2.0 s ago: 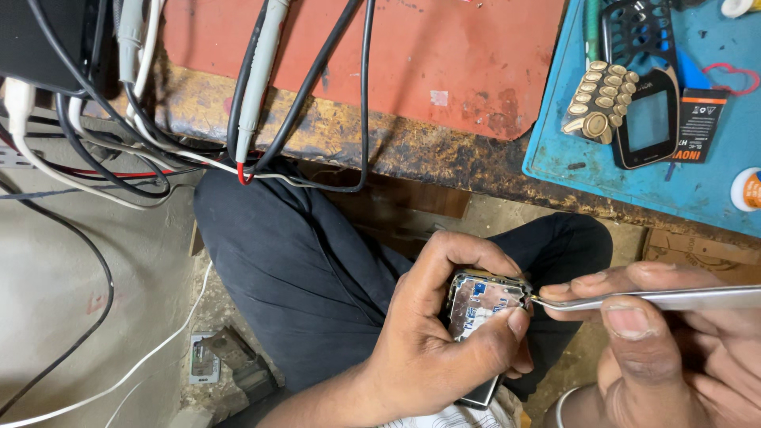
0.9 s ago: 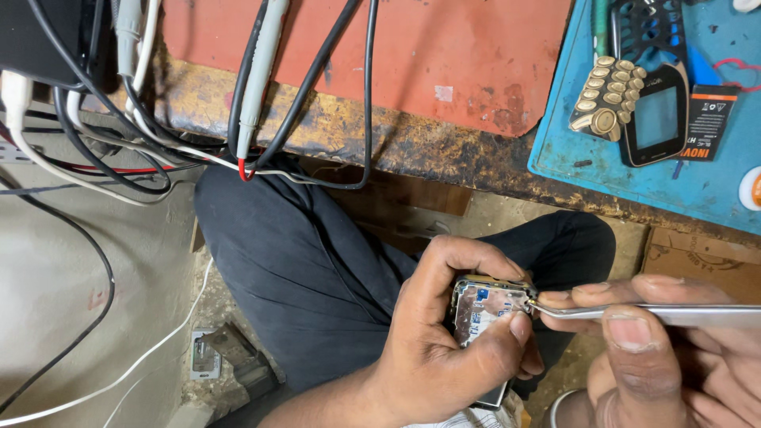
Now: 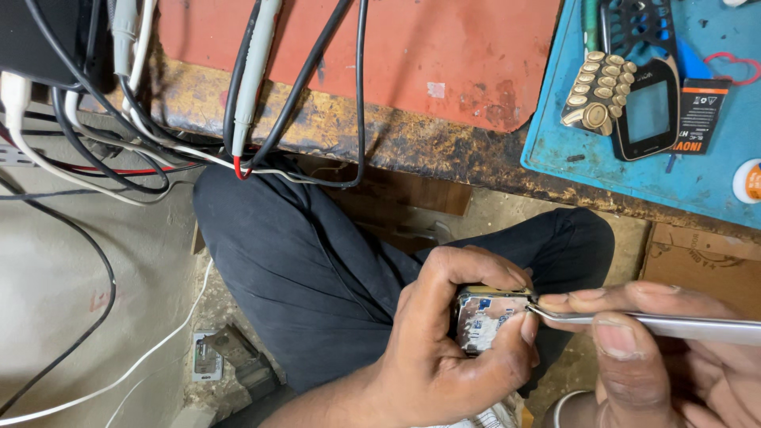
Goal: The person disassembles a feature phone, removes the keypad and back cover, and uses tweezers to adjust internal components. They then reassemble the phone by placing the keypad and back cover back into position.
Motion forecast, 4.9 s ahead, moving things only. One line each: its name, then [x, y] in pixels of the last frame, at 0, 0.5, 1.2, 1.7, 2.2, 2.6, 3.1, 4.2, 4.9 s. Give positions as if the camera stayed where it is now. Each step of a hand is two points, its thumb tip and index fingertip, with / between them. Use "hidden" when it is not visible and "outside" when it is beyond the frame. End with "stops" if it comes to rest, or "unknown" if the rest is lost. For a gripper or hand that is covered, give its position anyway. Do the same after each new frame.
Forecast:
opened feature phone body: [490, 331] [483, 329] [482, 327] [477, 327] [480, 326] [479, 326] [470, 333] [477, 330] [478, 328]
curved metal tweezers: [666, 326] [670, 328] [655, 332] [653, 319] [652, 320] [646, 315] [669, 326] [650, 329] [642, 291]
left hand: [528, 325]/[500, 288] [516, 316]/[494, 272] [517, 315]/[494, 278] [510, 311]/[486, 272] [511, 312]/[489, 274] [507, 309]/[485, 277] [486, 308]/[494, 277] [505, 307]/[510, 281] [499, 303]/[514, 269]
right hand: [620, 336]/[647, 290] [647, 295]/[668, 277] [603, 338]/[637, 293] [588, 313]/[589, 299] [602, 325]/[624, 283] [583, 316]/[585, 293] [654, 336]/[672, 319] [595, 306]/[621, 257] [585, 296]/[600, 275]

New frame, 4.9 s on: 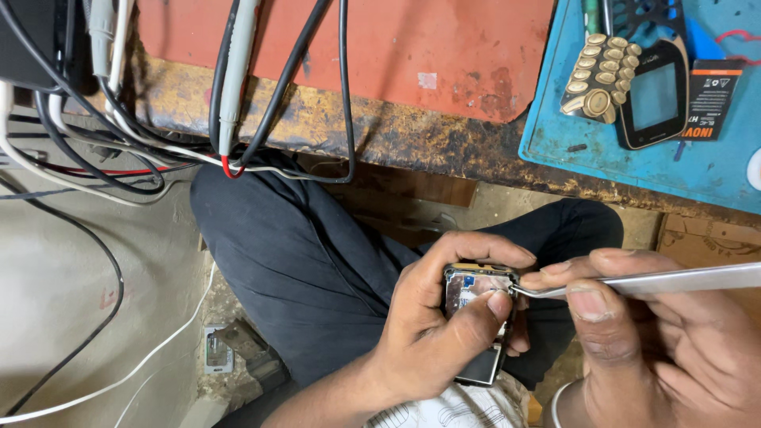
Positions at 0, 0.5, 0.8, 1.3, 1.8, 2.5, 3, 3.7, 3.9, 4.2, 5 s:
opened feature phone body: [478, 323] [474, 325] [472, 328] [475, 336] [477, 336] [479, 334] [481, 333] [487, 337] [482, 334] [473, 311] [538, 63]
curved metal tweezers: [652, 283] [647, 283] [648, 287] [647, 266] [651, 281] [652, 295] [651, 291] [654, 281] [653, 284] [675, 289] outside
left hand: [500, 297]/[515, 262] [500, 303]/[513, 271] [490, 300]/[511, 268] [492, 311]/[516, 278] [506, 310]/[521, 284] [456, 289]/[520, 254] [469, 281]/[524, 252] [474, 282]/[528, 272] [467, 281]/[525, 265] [441, 242]/[512, 224] [552, 9]/outside
right hand: [591, 290]/[607, 267] [584, 291]/[601, 265] [586, 293]/[603, 268] [600, 286]/[604, 276] [602, 310]/[619, 274] [626, 289]/[649, 273] [627, 310]/[646, 297] [631, 295]/[644, 286] [636, 301]/[647, 286] [660, 305]/[672, 282] [754, 134]/outside

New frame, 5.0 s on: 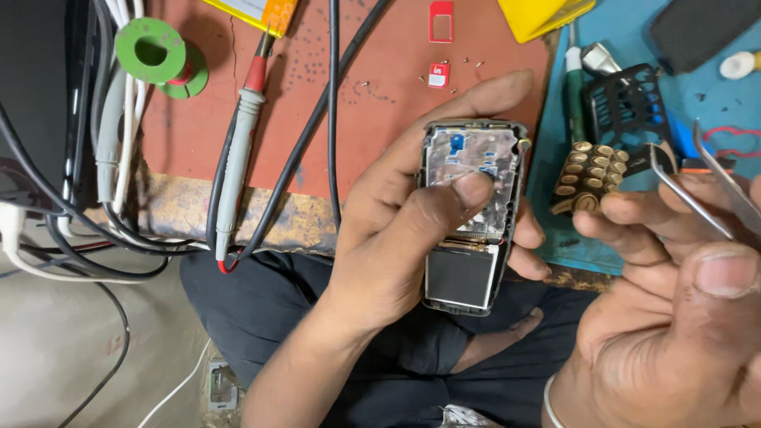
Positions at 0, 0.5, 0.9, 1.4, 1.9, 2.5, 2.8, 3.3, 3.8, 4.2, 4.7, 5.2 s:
opened feature phone body: [468, 216] [370, 219] [372, 184] [384, 206] [406, 214] [404, 224] [403, 226] [405, 221] [405, 224] [408, 222] [405, 228] [415, 214]
curved metal tweezers: [725, 212] [606, 251] [572, 242] [608, 236] [533, 236] [548, 243] [543, 247] [561, 250] [560, 248] [578, 246] [584, 281] [603, 242]
left hand: [469, 187]/[497, 102] [360, 184]/[358, 110] [347, 149]/[352, 67] [365, 169]/[375, 84] [411, 200]/[435, 112] [398, 197]/[429, 113] [401, 200]/[428, 140] [410, 203]/[428, 147] [426, 207]/[425, 162] [429, 204]/[427, 165] [410, 206]/[421, 175] [430, 203]/[429, 163]
right hand: [659, 269]/[677, 238] [565, 236]/[589, 198] [534, 226]/[579, 190] [571, 223]/[611, 184] [523, 251]/[542, 205] [561, 214]/[493, 224] [558, 228]/[481, 227] [580, 231]/[506, 232] [544, 270]/[506, 236] [578, 254]/[546, 218] [617, 256]/[584, 240] [603, 255]/[574, 216]

